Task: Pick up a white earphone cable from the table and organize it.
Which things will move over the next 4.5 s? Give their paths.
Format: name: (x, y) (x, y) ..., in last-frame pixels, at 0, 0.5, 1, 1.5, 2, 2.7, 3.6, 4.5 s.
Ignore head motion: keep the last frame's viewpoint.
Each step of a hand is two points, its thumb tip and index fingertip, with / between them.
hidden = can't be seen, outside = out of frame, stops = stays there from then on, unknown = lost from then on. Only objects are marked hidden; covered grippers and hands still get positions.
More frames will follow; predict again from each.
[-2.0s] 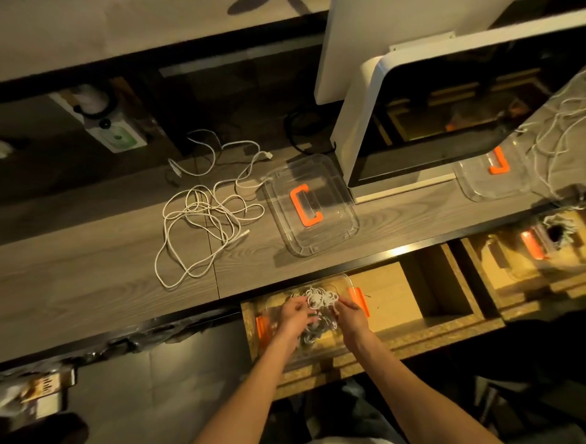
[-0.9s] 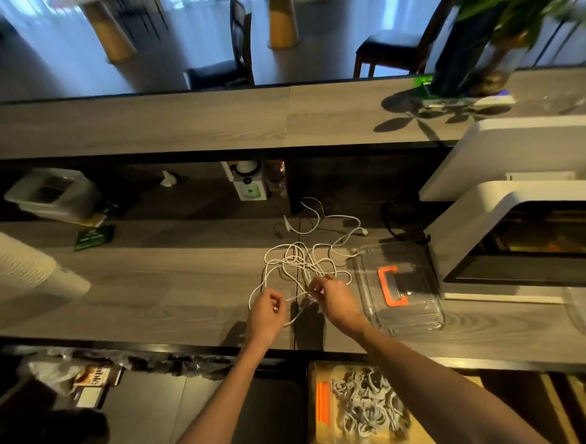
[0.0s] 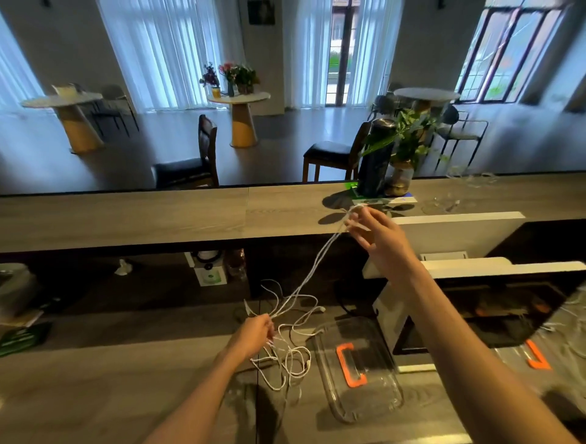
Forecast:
white earphone cable: (304, 288) (298, 282) (313, 265) (327, 237) (332, 259) (353, 263) (333, 289) (343, 367)
left hand: (263, 327)/(271, 335) (277, 236)/(281, 242) (304, 234)/(306, 228) (234, 268)/(233, 270) (318, 224)/(321, 228) (239, 260)/(241, 268) (308, 252)/(303, 263) (295, 320)/(302, 330)
right hand: (362, 211)/(352, 211) (316, 238)/(308, 251) (322, 243)/(317, 258) (400, 208)/(389, 223) (322, 241)/(316, 230) (364, 241)/(358, 247) (323, 258)/(321, 275) (350, 361)/(347, 338)

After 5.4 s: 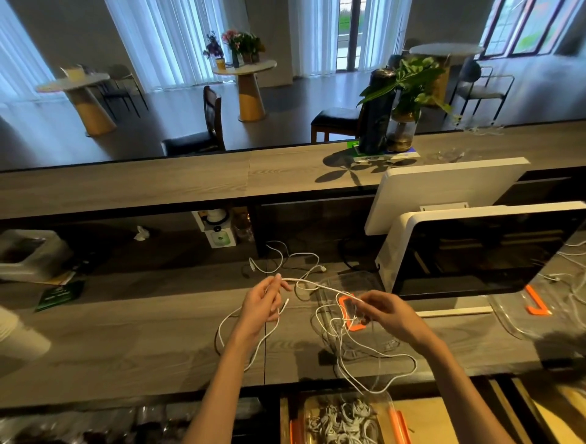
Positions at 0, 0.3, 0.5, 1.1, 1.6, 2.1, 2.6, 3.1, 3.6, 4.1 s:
white earphone cable: (343, 328) (338, 327) (338, 333) (333, 342) (340, 338) (325, 324) (330, 337) (336, 333) (315, 327) (339, 339)
left hand: (280, 278)/(289, 290) (277, 281)/(292, 289) (271, 296)/(287, 298) (282, 308)/(299, 310) (332, 321)/(345, 341) (275, 295)/(295, 289) (312, 307)/(328, 323) (328, 316)/(344, 329) (274, 300)/(292, 294) (325, 305)/(343, 330)
right hand: (357, 306)/(353, 305) (343, 298)/(335, 298) (343, 309)/(338, 309) (328, 355)/(324, 353) (344, 319)/(343, 317) (351, 334)/(345, 330) (335, 333)/(328, 325) (347, 322)/(348, 316) (355, 347)/(349, 344) (341, 322)/(339, 315)

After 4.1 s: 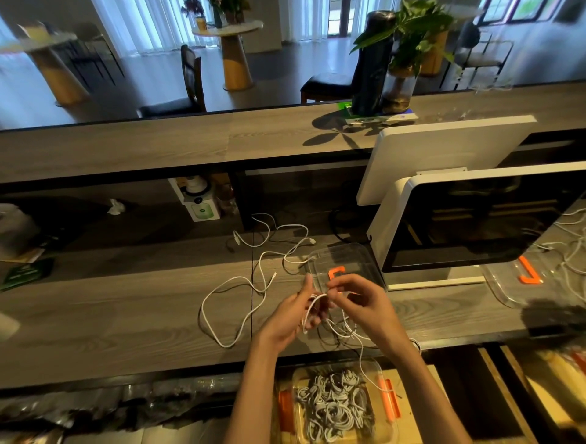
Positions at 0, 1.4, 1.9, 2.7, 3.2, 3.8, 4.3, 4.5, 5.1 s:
white earphone cable: (328, 313) (327, 313) (314, 291) (323, 315) (310, 296) (289, 302) (321, 315) (322, 311) (288, 299)
left hand: (314, 277)/(333, 303) (318, 279)/(338, 311) (285, 274)/(304, 279) (317, 281)/(338, 311) (301, 277)/(319, 286) (270, 274)/(288, 276) (326, 280)/(344, 315) (328, 288)/(341, 308) (271, 271)/(290, 274)
right hand: (331, 295)/(329, 287) (336, 293)/(333, 286) (356, 294)/(354, 293) (335, 301)/(333, 295) (353, 302)/(352, 296) (334, 344)/(322, 333) (337, 297)/(337, 287) (342, 297)/(343, 290) (341, 340)/(331, 337)

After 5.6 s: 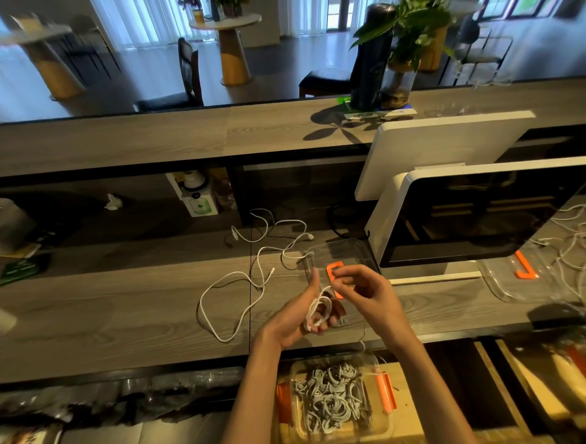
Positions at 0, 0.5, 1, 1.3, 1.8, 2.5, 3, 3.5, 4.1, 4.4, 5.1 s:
white earphone cable: (320, 308) (298, 285) (292, 297) (319, 308) (297, 285) (299, 298) (324, 307) (286, 285) (323, 310) (317, 301) (287, 296)
left hand: (320, 270)/(344, 309) (288, 263)/(311, 271) (283, 266)/(299, 275) (318, 270)/(341, 303) (290, 263)/(310, 266) (294, 269)/(309, 281) (339, 289)/(351, 311) (266, 261)/(288, 258) (324, 272)/(348, 307) (324, 279)/(340, 297) (275, 269)/(294, 273)
right hand: (335, 288)/(335, 275) (350, 297)/(349, 291) (330, 330)/(316, 314) (333, 291)/(332, 277) (356, 291)/(356, 286) (339, 325)/(334, 320) (345, 294)/(343, 290) (360, 313)/(350, 309) (337, 289)/(337, 280) (348, 290)/(349, 286) (336, 329)/(332, 331)

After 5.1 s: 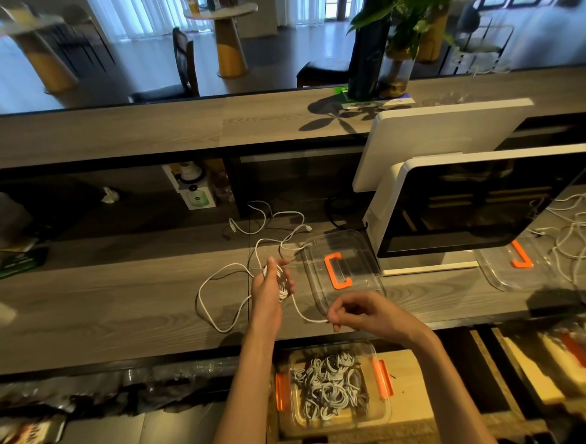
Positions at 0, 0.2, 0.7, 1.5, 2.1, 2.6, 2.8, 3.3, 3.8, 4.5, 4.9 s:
white earphone cable: (284, 286) (309, 292) (320, 299) (301, 289) (307, 289) (321, 299) (321, 292) (313, 283) (316, 275) stops
left hand: (272, 259)/(291, 263) (303, 262)/(322, 280) (321, 267)/(341, 297) (294, 267)/(316, 278) (301, 275)/(318, 286) (309, 262)/(343, 292) (315, 277)/(323, 281) (309, 267)/(322, 266) (313, 266)/(326, 265) stops
right hand: (333, 317)/(329, 319) (329, 285)/(323, 284) (326, 274)/(319, 272) (331, 297)/(334, 291) (331, 306)/(334, 298) (317, 284)/(320, 274) (322, 283)/(329, 277) (328, 286)/(340, 281) (322, 279)/(326, 270) (327, 282)/(323, 267) (327, 287)/(321, 274)

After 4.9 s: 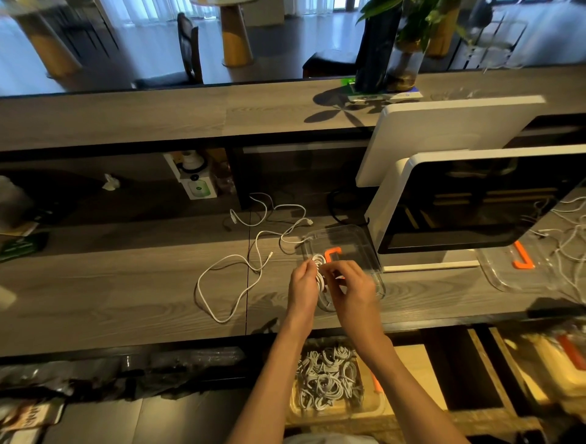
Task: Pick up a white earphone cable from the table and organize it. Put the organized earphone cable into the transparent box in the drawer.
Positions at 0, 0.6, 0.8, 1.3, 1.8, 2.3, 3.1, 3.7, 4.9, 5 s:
white earphone cable: (319, 272) (314, 285) (313, 286) (313, 287) (313, 288) (307, 302) (317, 360) (312, 364) hidden hidden
white earphone cable: (240, 270) (240, 270) (240, 270) (240, 270) (240, 270) (240, 270) (240, 270) (240, 270) (299, 285) (299, 283)
left hand: (314, 263)/(326, 260) (304, 268)/(320, 277) (304, 272)/(320, 280) (304, 273)/(317, 287) (303, 276)/(318, 285) (302, 288)/(313, 299) (313, 350)/(316, 354) (290, 355)/(292, 355) (287, 297)/(289, 296) (282, 285)/(282, 277)
right hand: (327, 281)/(322, 268) (321, 295)/(311, 273) (320, 287)/(313, 279) (318, 294)/(314, 278) (317, 295)/(313, 282) (318, 302)/(311, 293) (326, 354)/(325, 355) (327, 372)/(330, 381) (311, 275)/(309, 280) (311, 271)/(308, 277)

